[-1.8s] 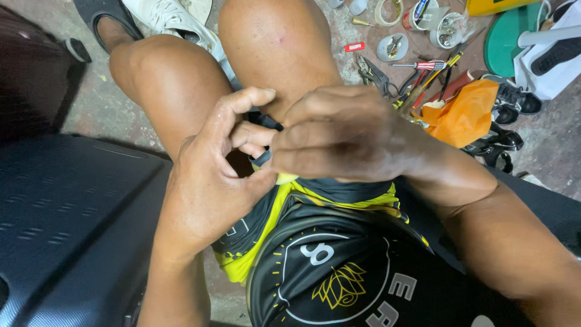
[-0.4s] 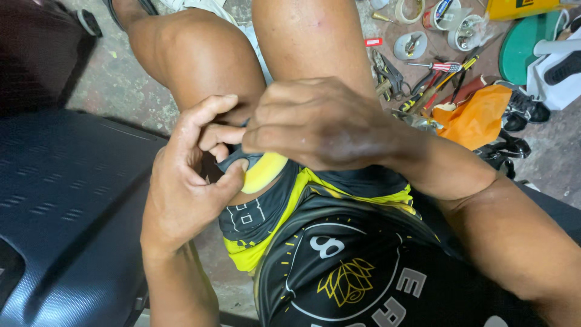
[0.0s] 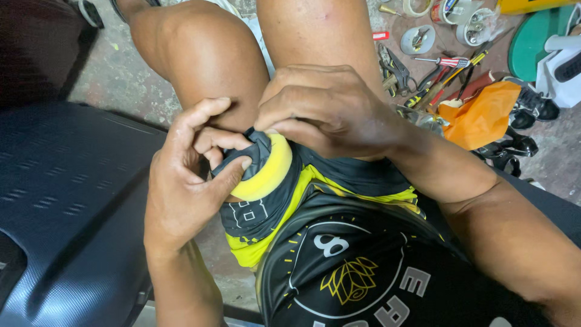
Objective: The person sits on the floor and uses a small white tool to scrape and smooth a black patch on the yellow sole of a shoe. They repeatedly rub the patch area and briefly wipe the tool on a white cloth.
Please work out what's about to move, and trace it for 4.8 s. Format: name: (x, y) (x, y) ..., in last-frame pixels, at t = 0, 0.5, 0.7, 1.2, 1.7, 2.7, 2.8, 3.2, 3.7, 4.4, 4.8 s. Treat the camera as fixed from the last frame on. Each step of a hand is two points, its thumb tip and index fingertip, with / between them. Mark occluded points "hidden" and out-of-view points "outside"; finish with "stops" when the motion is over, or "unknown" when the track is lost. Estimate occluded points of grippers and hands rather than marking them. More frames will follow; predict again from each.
yellow round pad with black patch: (260, 165) (252, 174) (264, 173) (267, 164) (292, 130) (300, 87) (297, 84) (308, 82) (311, 80) (307, 67) (308, 68)
small white cloth wad: hidden hidden hidden (302, 137) hidden hidden hidden (363, 70) (364, 65) hidden hidden
left hand: (248, 162)/(223, 101) (231, 179)/(215, 131) (248, 190)/(219, 132) (277, 173)/(254, 150) (255, 130)/(256, 118) (290, 98)/(284, 94) (281, 90)/(278, 89) (290, 95)/(285, 65) (293, 88)/(293, 82) (297, 83)/(304, 84) (297, 81)/(305, 74)
right hand: (272, 133)/(265, 122) (280, 176)/(271, 168) (279, 175)/(270, 167) (284, 154)/(277, 148) (338, 136)/(348, 128) (329, 91)/(333, 85) (324, 89)/(329, 82) (335, 76)/(341, 70) (336, 72)/(345, 70) (318, 76)/(324, 64) (320, 81)/(319, 66)

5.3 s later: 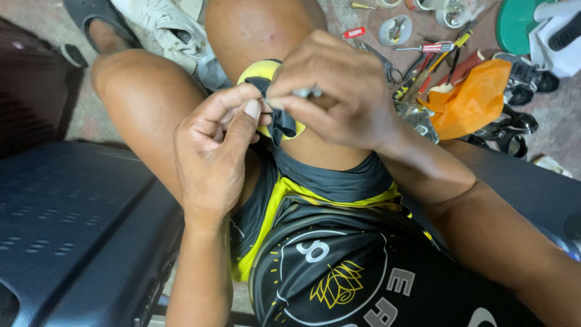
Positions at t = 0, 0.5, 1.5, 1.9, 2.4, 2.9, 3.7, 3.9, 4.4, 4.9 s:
small white cloth wad: (306, 92) (307, 92) hidden hidden hidden hidden (320, 99) hidden hidden hidden
left hand: (257, 106)/(264, 93) (250, 93)/(258, 96) (250, 93)/(259, 98) (251, 91)/(258, 97) (247, 88)/(257, 95) (251, 101)/(253, 96) (253, 93)/(252, 95) (256, 92)/(257, 94) (250, 87)/(253, 93) (245, 86)/(251, 87)
right hand: (275, 100)/(277, 89) (278, 98)/(283, 89) (275, 100)/(274, 92) (280, 107)/(266, 99) (279, 114)/(273, 103) (293, 116)/(295, 107) (291, 107)/(296, 99) (275, 112)/(270, 104) (281, 122)/(266, 112) (285, 114)/(285, 106)

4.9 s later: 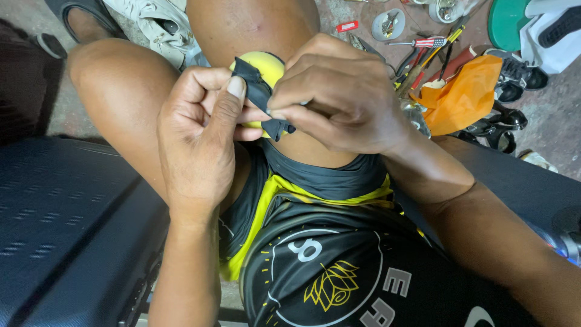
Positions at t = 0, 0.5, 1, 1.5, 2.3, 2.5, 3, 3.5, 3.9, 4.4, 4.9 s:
yellow round pad with black patch: (260, 89) (258, 87) (262, 93) (264, 92) (254, 84) (259, 92) (263, 98) (257, 99) (267, 112) (264, 103) (265, 101)
small white cloth wad: hidden hidden hidden hidden hidden hidden (300, 84) (295, 82) (291, 81) (296, 70) (299, 68)
left hand: (236, 81)/(242, 83) (236, 78)/(242, 80) (227, 79)/(235, 82) (262, 110)/(231, 75) (247, 96)/(217, 62) (249, 102)/(221, 69) (260, 109)/(225, 76) (259, 109)/(231, 77) (264, 117)/(241, 72) (265, 105)/(240, 54) (269, 115)/(240, 57)
right hand: (278, 111)/(278, 102) (274, 116)/(268, 108) (299, 120)/(303, 114) (294, 119)/(298, 112) (272, 137)/(277, 129) (289, 140)/(290, 137) (271, 90)/(275, 83) (257, 97)/(259, 89) (264, 99)/(267, 82) (266, 89)/(271, 68) (270, 84)/(274, 59)

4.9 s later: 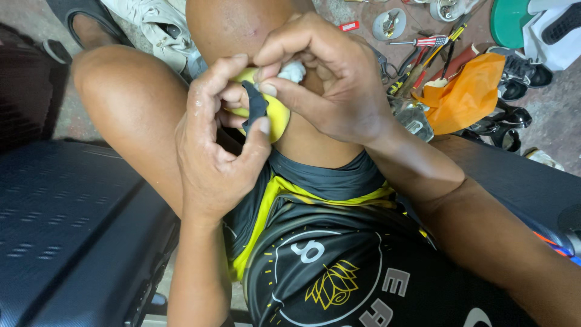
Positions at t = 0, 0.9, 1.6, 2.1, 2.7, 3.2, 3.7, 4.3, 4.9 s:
yellow round pad with black patch: (260, 105) (237, 132) (236, 143) (210, 138) (213, 145) (217, 154) (213, 166) (223, 191) (227, 193)
small white cloth wad: (291, 72) (269, 125) (262, 132) (258, 137) (254, 153) (258, 155) (253, 158) (252, 161) (251, 163)
left hand: (264, 118)/(233, 63) (230, 144)/(197, 101) (233, 146)/(208, 95) (204, 167)/(176, 126) (221, 168)/(178, 148) (219, 179)/(189, 156) (208, 193)/(197, 184) (213, 202)/(197, 202) (211, 201)/(197, 204)
right hand: (263, 89)/(266, 64) (243, 133)/(242, 122) (243, 134)/(227, 127) (238, 152)/(229, 140) (236, 168)/(228, 157) (237, 170)/(228, 162) (234, 171)/(221, 170) (237, 180)/(219, 185) (243, 180)/(227, 185)

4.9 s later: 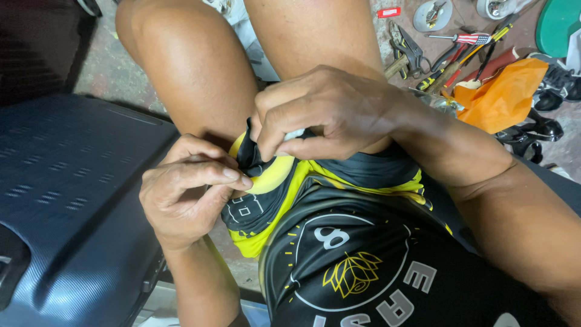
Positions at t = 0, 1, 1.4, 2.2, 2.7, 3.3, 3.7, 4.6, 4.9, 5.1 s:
yellow round pad with black patch: (261, 163) (282, 145) (282, 137) (266, 146) (266, 149) (260, 139) (252, 41) (296, 17) stops
small white cloth wad: (294, 134) (314, 90) (325, 75) hidden hidden (351, 60) outside outside outside outside
left hand: (243, 170)/(231, 170) (254, 167)/(232, 122) (260, 150)/(233, 116) (269, 134)/(220, 79) (266, 136)/(221, 72) (251, 144)/(216, 90) (245, 59)/outside (268, 47)/(266, 38) outside outside
right hand: (283, 151)/(268, 153) (295, 121)/(293, 113) (296, 96)/(296, 91) (267, 128)/(247, 115) (261, 131)/(245, 116) (320, 74)/(326, 55) outside outside outside outside

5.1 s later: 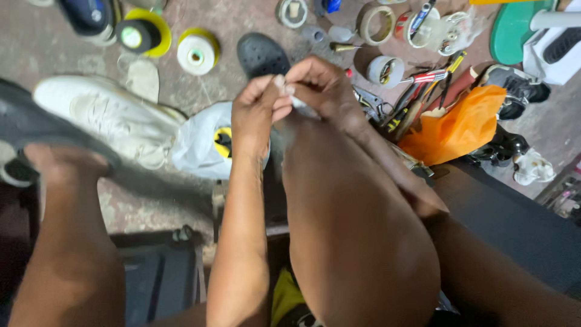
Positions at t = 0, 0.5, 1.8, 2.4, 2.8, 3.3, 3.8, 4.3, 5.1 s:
small white cloth wad: (298, 102) (292, 84) (307, 74) (309, 35) outside (287, 10) (283, 15) (289, 1) (303, 23)
clear glass bottle: hidden hidden hidden outside (270, 18) (264, 34) (246, 57) (264, 25) outside
left hand: (279, 82)/(283, 81) (277, 85)/(275, 74) (242, 6)/outside outside (282, 34)/outside (271, 56)/(254, 19) (272, 65)/(247, 31) (270, 42)/(258, 1) (276, 12)/outside
right hand: (290, 89)/(291, 83) (289, 91)/(285, 79) (309, 67)/(307, 59) (314, 25)/(314, 20) outside (287, 5)/(286, 3) (280, 10)/(279, 8) outside (305, 16)/(305, 11)

